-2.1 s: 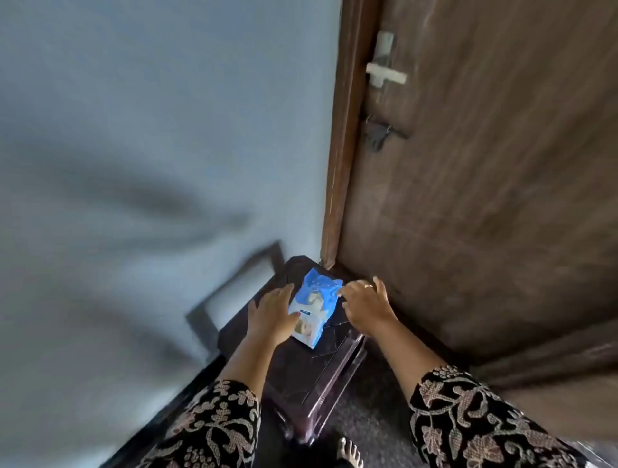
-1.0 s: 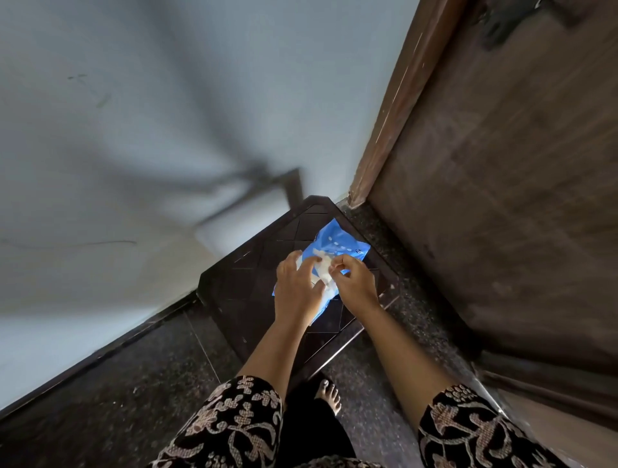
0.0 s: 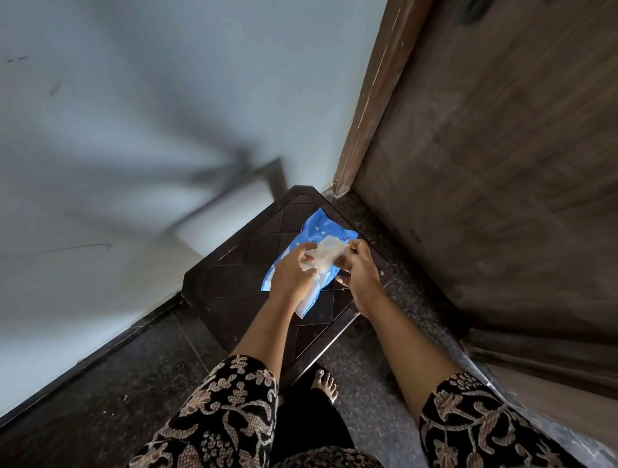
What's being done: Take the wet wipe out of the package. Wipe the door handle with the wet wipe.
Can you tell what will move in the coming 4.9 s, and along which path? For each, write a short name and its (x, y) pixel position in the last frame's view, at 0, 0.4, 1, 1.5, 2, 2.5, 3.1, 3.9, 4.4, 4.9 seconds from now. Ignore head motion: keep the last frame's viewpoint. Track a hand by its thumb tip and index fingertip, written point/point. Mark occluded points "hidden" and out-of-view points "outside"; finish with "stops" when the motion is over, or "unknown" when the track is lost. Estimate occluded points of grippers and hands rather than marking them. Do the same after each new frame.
white wet wipe: (325, 254) (334, 255) (349, 252) (397, 266) (601, 235) outside outside outside outside outside
left hand: (311, 267)/(315, 247) (314, 256)/(318, 246) (322, 231)/(324, 236) (359, 229)/(355, 227) (567, 158)/(567, 186) outside outside outside outside unknown
right hand: (346, 251)/(340, 248) (349, 252)/(341, 242) (363, 234)/(350, 234) (405, 240)/(400, 231) (584, 165)/(590, 156) outside outside outside outside outside

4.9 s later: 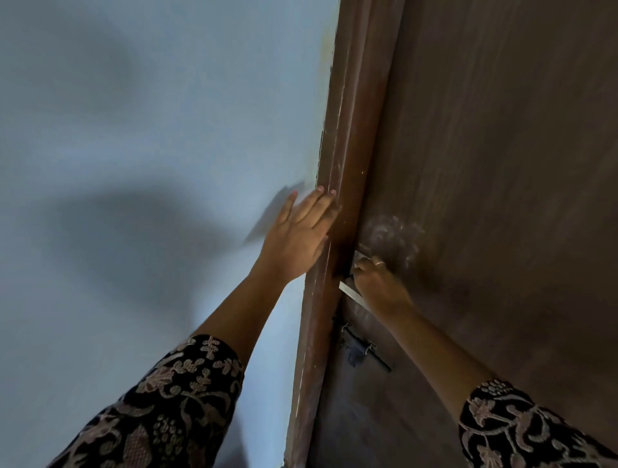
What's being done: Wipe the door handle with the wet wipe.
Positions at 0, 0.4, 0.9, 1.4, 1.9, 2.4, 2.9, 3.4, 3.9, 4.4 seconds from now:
white wet wipe: (359, 259) (357, 259) (358, 254) (360, 258) (357, 257) (353, 268) (349, 279) (363, 288) (341, 274) (344, 268)
left hand: (323, 232)/(332, 202) (342, 221)/(348, 185) stops
right hand: (360, 282)/(355, 277) (360, 289)/(360, 287) (364, 261)/(361, 264) (371, 271)/(366, 267) (363, 276)/(364, 278) (352, 275)/(352, 278) (353, 282)/(342, 276) (368, 295)/(361, 287) (344, 283)/(335, 281) (340, 284)/(336, 272)

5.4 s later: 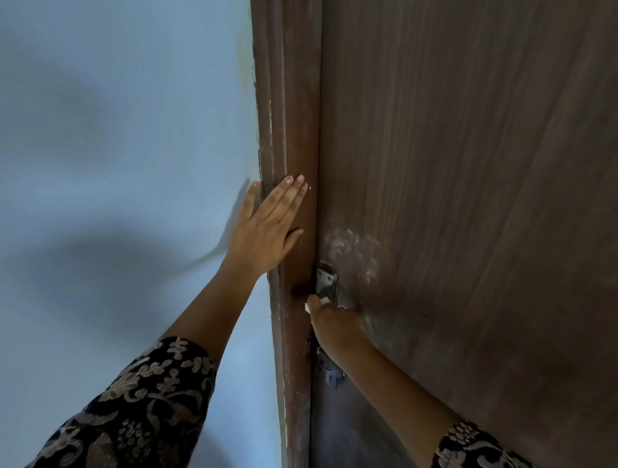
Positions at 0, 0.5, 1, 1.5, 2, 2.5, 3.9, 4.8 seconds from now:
white wet wipe: (319, 303) (322, 301) (339, 315) (331, 323) (323, 313) (315, 302) hidden hidden
right hand: (317, 309)/(312, 296) (318, 320)/(320, 308) (342, 313)/(339, 304) (327, 324)/(333, 317) (328, 341)/(328, 324) (319, 343)/(302, 311) (325, 302)/(318, 276) (322, 299)/(325, 303)

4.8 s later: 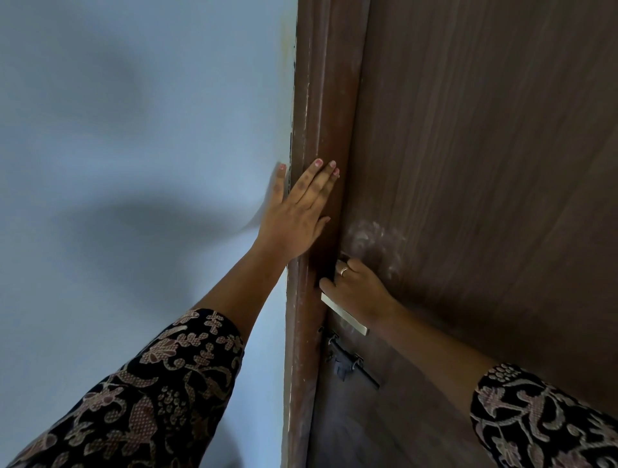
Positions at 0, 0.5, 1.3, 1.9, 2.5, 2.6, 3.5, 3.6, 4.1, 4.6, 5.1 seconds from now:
white wet wipe: hidden (362, 309) (339, 304) (337, 304) (352, 297) (358, 302) (361, 255) (362, 249) (364, 218) (347, 251) (341, 247)
left hand: (330, 213)/(332, 168) (330, 214)/(332, 168) (331, 214)/(333, 169) (330, 213)/(332, 169) (330, 213)/(333, 169) (330, 214)/(333, 170) (287, 208)/(296, 168) (287, 208)/(296, 169) (289, 211)/(300, 173) (287, 212)/(297, 173) (287, 215)/(306, 182)
right hand: (340, 291)/(342, 295) (362, 304)/(357, 296) (340, 359)/(342, 323) (322, 350)/(340, 315) (347, 364)/(360, 330) (357, 374)/(368, 332) (326, 292)/(328, 279) (329, 289)/(329, 279) (360, 263)/(363, 221) (338, 297)/(345, 248) (329, 291)/(336, 243)

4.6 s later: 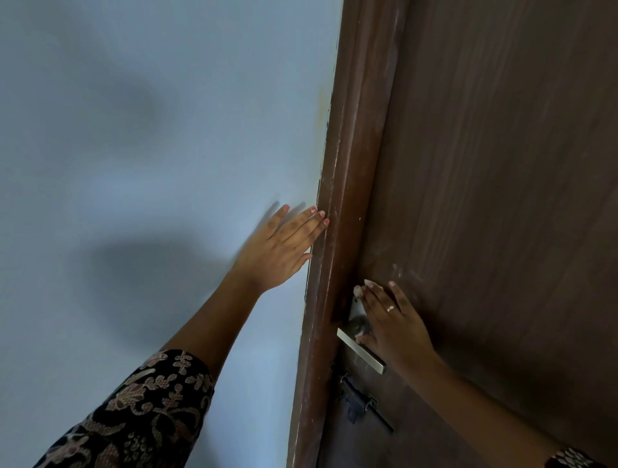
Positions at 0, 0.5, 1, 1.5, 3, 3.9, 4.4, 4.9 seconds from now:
white wet wipe: (364, 289) (358, 284) (356, 270) (360, 284) (369, 346) (390, 345) (380, 381) (340, 351)
left hand: (312, 249)/(323, 215) (311, 252)/(331, 223) (312, 254)/(332, 225) (312, 254)/(330, 224) (312, 257)/(331, 226) (314, 258)/(329, 223) (305, 251)/(318, 217) (281, 251)/(296, 219)
right hand: (354, 333)/(362, 285) (346, 327)/(354, 280) (345, 316)/(352, 265) (352, 331)/(353, 278) (351, 411)/(362, 343) (394, 408)/(396, 348) (383, 432)/(382, 379) (331, 387)/(349, 336)

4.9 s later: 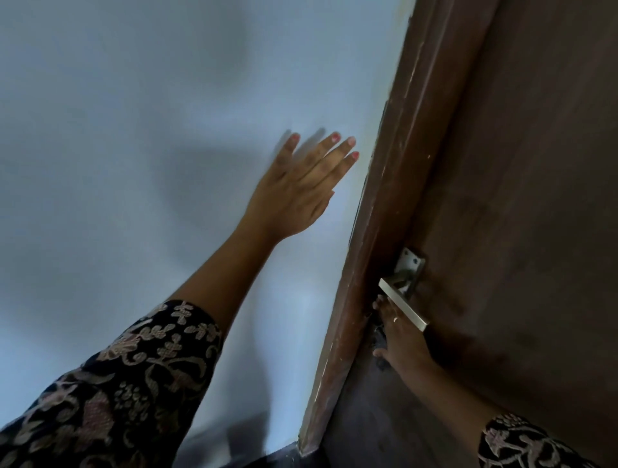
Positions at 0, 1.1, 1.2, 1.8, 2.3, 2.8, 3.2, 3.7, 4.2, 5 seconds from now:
white wet wipe: (380, 302) (392, 314) (390, 310) (421, 307) (431, 211) (438, 190) (436, 188) (447, 265) (423, 299) (416, 305)
left hand: (330, 184)/(352, 147) (334, 188)/(352, 151) (335, 190)/(353, 150) (335, 193)/(352, 151) (386, 177)/(406, 128) (414, 180)/(427, 139) (412, 179)/(427, 139) (412, 182)/(426, 142) (411, 184)/(423, 142) unknown
right hand: (365, 334)/(392, 289) (382, 366)/(390, 307) (379, 357)/(389, 299) (405, 355)/(415, 304) (424, 257)/(432, 208) (429, 235)/(440, 185) (428, 232)/(436, 182) (449, 308)/(448, 265) (431, 351)/(436, 324) unknown

